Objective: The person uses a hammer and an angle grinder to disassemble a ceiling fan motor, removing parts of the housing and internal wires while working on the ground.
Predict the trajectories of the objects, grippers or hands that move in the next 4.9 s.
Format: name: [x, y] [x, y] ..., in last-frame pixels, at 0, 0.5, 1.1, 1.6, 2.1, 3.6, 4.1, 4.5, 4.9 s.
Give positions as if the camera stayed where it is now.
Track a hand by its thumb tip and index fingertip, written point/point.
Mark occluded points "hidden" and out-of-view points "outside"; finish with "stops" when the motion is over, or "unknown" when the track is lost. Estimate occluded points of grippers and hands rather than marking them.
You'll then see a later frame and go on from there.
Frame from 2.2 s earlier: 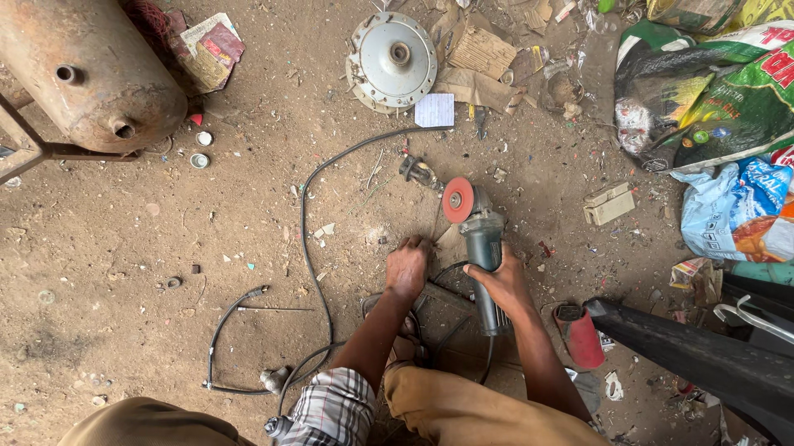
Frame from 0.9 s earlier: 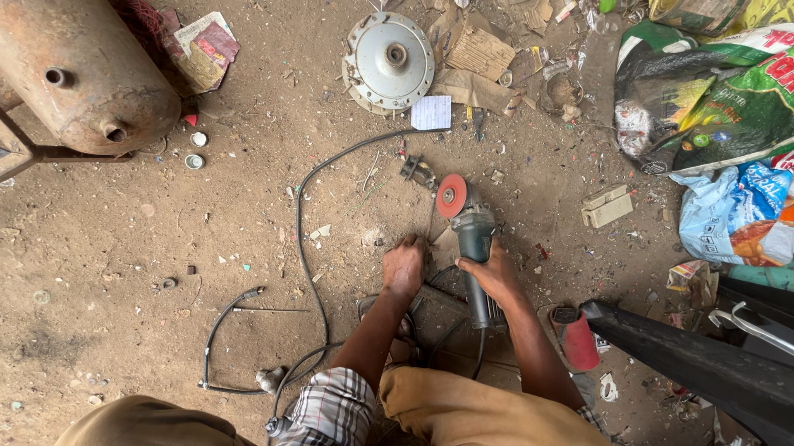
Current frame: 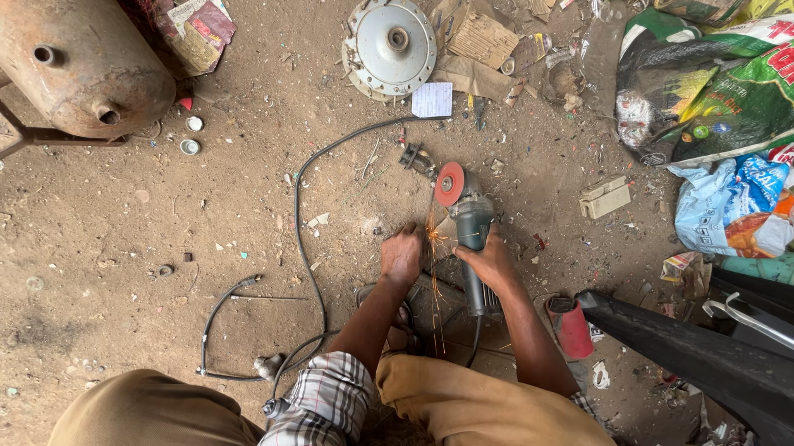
angle grinder with red disc: [473, 229] [475, 231] [564, 239] [590, 263] [589, 261] outside stops
metal burner assembly with thin pipe: [419, 164] [418, 161] [418, 163] [418, 163] [422, 161] [452, 274] [441, 272] [433, 271] [435, 280]
left hand: [418, 249]/[418, 235] [413, 244]/[416, 232] [501, 335]/[515, 305] [501, 340]/[528, 325] [445, 233]/[419, 212] [374, 343]/[367, 316] [300, 326]/[344, 319] [314, 343]/[338, 338] [327, 336]/[339, 327]
right hand: [457, 252]/[475, 231] [456, 249]/[479, 229] [516, 253]/[517, 240] [540, 265]/[530, 251] [543, 260]/[552, 255] [499, 257]/[456, 203] [430, 284]/[421, 219] [424, 265]/[415, 233] [426, 290]/[419, 231]

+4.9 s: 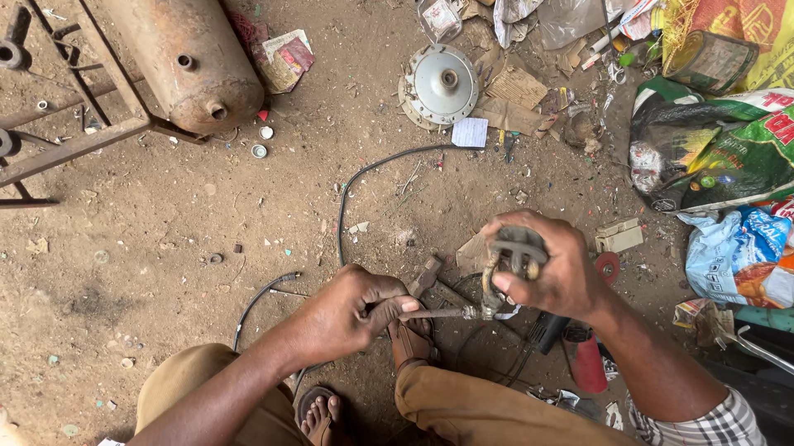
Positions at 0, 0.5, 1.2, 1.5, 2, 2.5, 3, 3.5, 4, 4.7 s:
metal burner assembly with thin pipe: [509, 268] [502, 273] [493, 271] [481, 274] [482, 264] [479, 263] [460, 258] [460, 250] [463, 246] [426, 149]
left hand: [401, 314]/[410, 309] [399, 319]/[406, 323] [400, 322]/[412, 324] [418, 335]/[415, 325] [441, 268]/[441, 264] unknown
right hand: [497, 278]/[492, 232] [500, 269]/[487, 258] [485, 261]/[472, 261] [469, 265]/[460, 263] [470, 257]/[460, 241] [469, 256]/[458, 241] [454, 258]/[441, 243] [451, 249]/[441, 235] [455, 243]/[444, 229] [458, 286]/[469, 272]

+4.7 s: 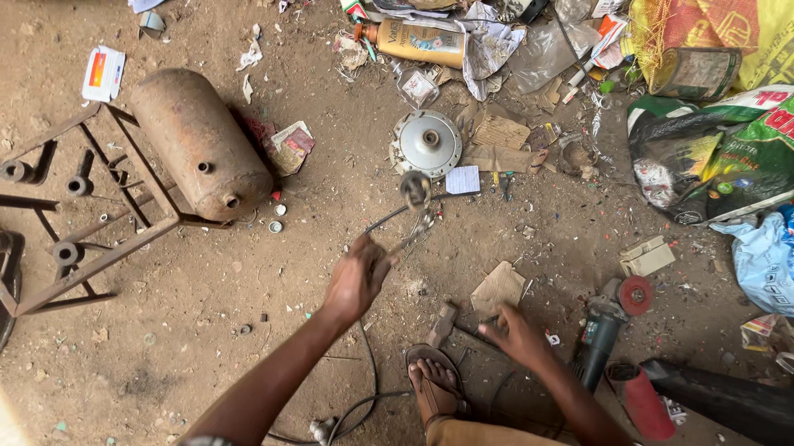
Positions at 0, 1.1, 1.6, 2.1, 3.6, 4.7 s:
metal burner assembly with thin pipe: [418, 202] [426, 102] [419, 114] [416, 106] [409, 113] [435, 300]
hammer with wooden handle: [473, 337] [494, 185] [462, 151] [460, 156] [492, 222] [452, 246]
left hand: [392, 254]/[386, 265] [417, 148]/[411, 155] [415, 155]/[411, 165] [411, 159]/[408, 167] [408, 159]/[409, 177] [361, 334]/[356, 341]
right hand: [481, 329]/[492, 314] [494, 198]/[494, 212] [467, 160]/[473, 177] [465, 172]/[471, 179] [490, 230]/[497, 239] [425, 286]/[426, 288]

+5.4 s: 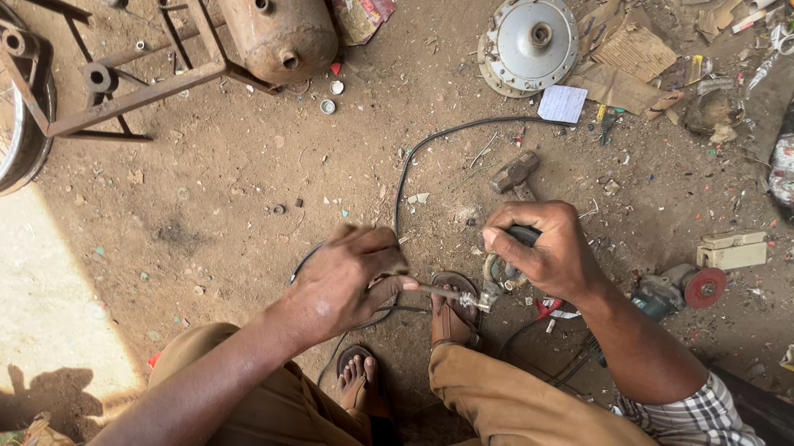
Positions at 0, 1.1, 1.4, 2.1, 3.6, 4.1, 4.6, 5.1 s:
metal burner assembly with thin pipe: [502, 264] [497, 279] [505, 277] [501, 282] [501, 293] [502, 283] [492, 264] [493, 259]
left hand: [408, 287]/[405, 272] [449, 305]/[456, 289] [444, 316]/[474, 284] [447, 323]/[459, 283] [447, 332]/[441, 307] [426, 319]/[430, 307] [433, 299]/[437, 294] [440, 278]/[440, 242]
right hand: [488, 237]/[489, 244] [483, 251]/[491, 253] [488, 247]/[496, 250] [491, 253]/[495, 255] [506, 255]/[501, 267] [494, 246]/[495, 265] [506, 250]/[481, 250] [499, 260]/[482, 256]

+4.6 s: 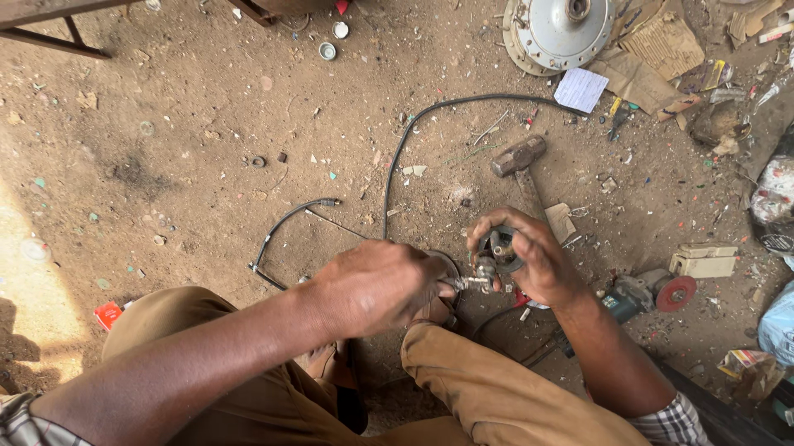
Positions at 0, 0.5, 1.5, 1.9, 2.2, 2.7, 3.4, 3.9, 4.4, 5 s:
metal burner assembly with thin pipe: [496, 254] [499, 249] [494, 241] [482, 244] [482, 244] [492, 236] [499, 244] [503, 248] [509, 257] [500, 249]
left hand: [430, 286]/[434, 280] [443, 266]/[446, 226] [434, 257]/[423, 224] [436, 244]/[426, 217] [420, 219]/[421, 208] [420, 237]/[417, 220] [423, 238]/[403, 276] [419, 243]/[402, 282] [417, 255]/[392, 293] [422, 254]/[412, 251]
right hand: [514, 241]/[484, 238] [503, 251]/[482, 243] [516, 240]/[483, 248] [501, 254]/[472, 257] [510, 248]/[476, 257] [522, 232]/[488, 257] [517, 253]/[486, 248] [523, 262]/[489, 251] [528, 282]/[497, 263] [514, 254]/[490, 261]

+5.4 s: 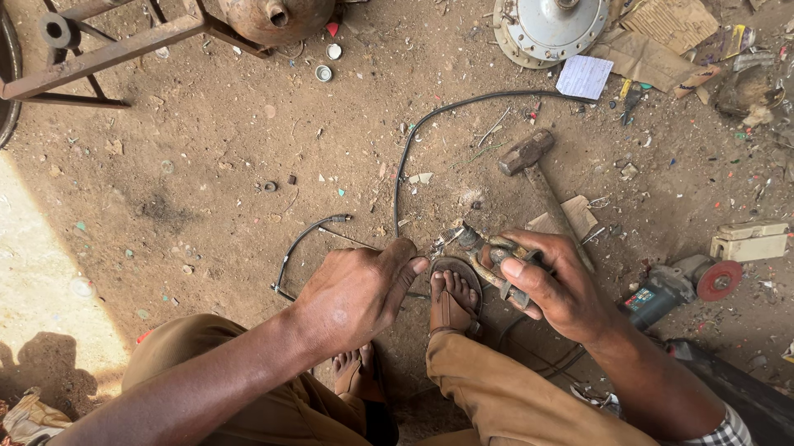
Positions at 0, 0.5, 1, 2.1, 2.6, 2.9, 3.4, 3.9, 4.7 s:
metal burner assembly with thin pipe: [496, 256] [488, 287] [494, 282] [476, 277] [429, 213] [460, 227] [429, 213] [444, 216] [428, 206]
left hand: [415, 269]/[406, 265] [427, 321]/[401, 349] [445, 345]/[409, 367] [397, 330]/[400, 319] [410, 289]/[408, 293] [403, 293]/[405, 295] [402, 288]/[405, 283] [374, 282]/[385, 270] [406, 290]/[405, 230]
right hand: [510, 265]/[487, 271] [493, 316]/[473, 268] [480, 279]/[491, 262] [495, 293]/[463, 267] [475, 268]/[453, 221] [562, 204]/[437, 218] [530, 215]/[436, 229] [521, 197]/[432, 213] [527, 220]/[439, 215]

